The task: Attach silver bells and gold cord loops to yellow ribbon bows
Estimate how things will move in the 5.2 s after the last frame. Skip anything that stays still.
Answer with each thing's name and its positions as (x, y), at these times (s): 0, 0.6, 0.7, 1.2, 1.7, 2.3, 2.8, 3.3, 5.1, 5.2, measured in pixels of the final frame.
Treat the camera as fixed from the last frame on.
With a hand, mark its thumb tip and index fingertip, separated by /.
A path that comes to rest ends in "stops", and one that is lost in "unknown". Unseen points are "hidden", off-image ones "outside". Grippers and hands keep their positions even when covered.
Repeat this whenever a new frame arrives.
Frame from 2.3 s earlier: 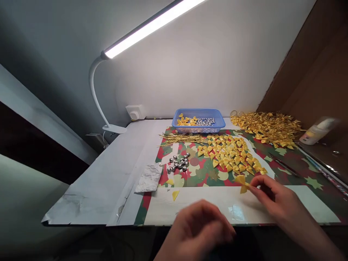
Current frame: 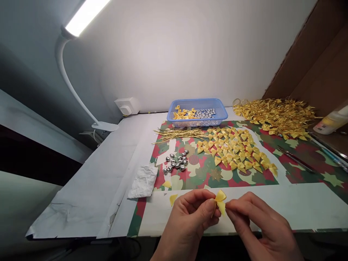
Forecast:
yellow ribbon bow: (220, 201) (221, 210) (222, 212) (221, 216) (221, 218) (221, 219) (221, 220) (223, 224) (219, 210) (216, 207)
needle with yellow thread: hidden hidden hidden hidden hidden hidden hidden hidden (232, 223) (226, 219)
left hand: (218, 200)/(216, 198) (221, 206)/(224, 209) (221, 208)/(224, 211) (222, 209)/(225, 214) (223, 210)/(227, 216) (223, 211)/(227, 216) (224, 213)/(227, 219) (229, 217)/(228, 222) (209, 198)/(218, 202) (207, 199)/(217, 203)
right hand: (230, 211)/(227, 217) (232, 213)/(223, 213) (232, 213)/(222, 214) (233, 214)/(222, 216) (233, 215)/(221, 217) (234, 218)/(223, 226) (233, 218)/(223, 217) (232, 217)/(226, 222) (244, 205)/(236, 200) (229, 197)/(223, 199)

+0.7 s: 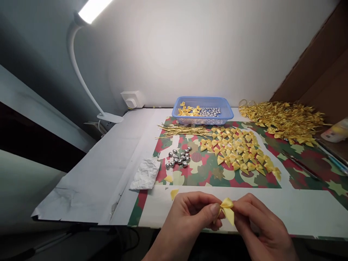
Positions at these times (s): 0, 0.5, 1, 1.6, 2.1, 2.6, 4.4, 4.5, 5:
yellow ribbon bow: (227, 208) (226, 212) (225, 214) (224, 215) (225, 216) (227, 220) (222, 206) (219, 204) (209, 203)
needle with yellow thread: hidden hidden hidden hidden hidden hidden (233, 221) (226, 216) (229, 216)
left hand: (223, 205)/(226, 208) (223, 206)/(226, 212) (225, 208)/(228, 213) (224, 208)/(227, 214) (225, 211)/(228, 216) (231, 215)/(229, 219) (210, 195)/(219, 200) (207, 195)/(217, 201) (197, 185)/(205, 184)
right hand: (233, 211)/(223, 212) (234, 213)/(222, 213) (233, 213)/(221, 214) (235, 216)/(222, 223) (233, 216)/(223, 215) (232, 216)/(226, 219) (246, 204)/(238, 199) (231, 195)/(225, 197) (227, 193)/(222, 195)

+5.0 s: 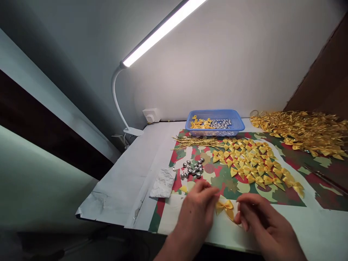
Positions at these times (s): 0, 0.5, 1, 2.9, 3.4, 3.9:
yellow ribbon bow: (225, 208) (228, 204) (228, 204) (229, 202) (227, 201) (225, 197)
needle with yellow thread: (245, 225) (248, 226) hidden hidden hidden (240, 214)
left hand: (212, 193)/(220, 193) (197, 176)/(203, 178) (233, 214)/(229, 205) (220, 208)/(224, 207) (216, 199)/(223, 201) (219, 199)/(221, 198)
right hand: (243, 202)/(238, 204) (263, 199)/(256, 200) (242, 216)/(234, 214) unknown

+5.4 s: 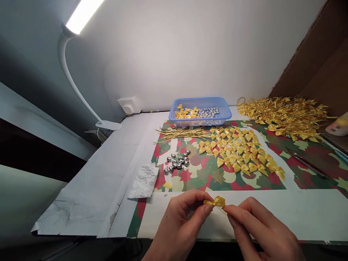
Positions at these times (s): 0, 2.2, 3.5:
yellow ribbon bow: (217, 203) (221, 205) (214, 215)
needle with yellow thread: (224, 212) hidden (236, 183)
left hand: (214, 204)/(217, 207) (212, 215)/(228, 218) (212, 211)/(211, 209)
right hand: (233, 218)/(225, 216) (230, 215)/(219, 206) (267, 145)/(267, 141)

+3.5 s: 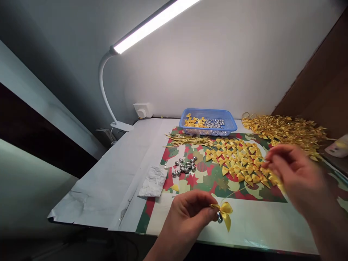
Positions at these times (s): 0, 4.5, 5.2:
yellow ribbon bow: (223, 212) (227, 219) (229, 255)
silver bell: (219, 217) (222, 225) (223, 255)
needle with yellow thread: (242, 188) (235, 196) (244, 205)
left hand: (221, 209)/(220, 207) (229, 236)/(230, 223) outside/(226, 247)
right hand: (271, 155)/(272, 152) (244, 202)/(238, 209) unknown

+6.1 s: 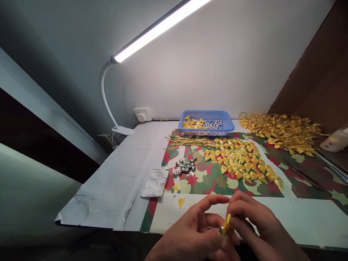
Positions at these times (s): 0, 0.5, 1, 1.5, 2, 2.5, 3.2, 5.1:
yellow ribbon bow: (227, 223) (222, 212) (218, 203) (214, 203) (214, 203) (214, 203) (214, 203) hidden
silver bell: (222, 231) (220, 217) (216, 208) (214, 209) (214, 209) (214, 209) (214, 209) hidden
needle with yellow thread: (247, 206) (247, 206) (247, 207) (239, 224) (240, 223) (241, 221) (240, 221) hidden
gold cord piece: hidden hidden hidden hidden hidden hidden (198, 139) (236, 234)
left hand: (227, 233)/(226, 202) (220, 206)/(218, 196) (214, 195)/(217, 202) (190, 141)/(188, 137) (188, 150)/(186, 145) (180, 150)/(178, 146) (199, 144)/(198, 145) (221, 195)/(229, 197)
right hand: (233, 215)/(236, 235) (231, 206)/(227, 219) (279, 181)/(271, 170) (248, 193)/(241, 192) (245, 191)/(237, 192) (244, 193)/(238, 192) (247, 190)/(244, 184) unknown

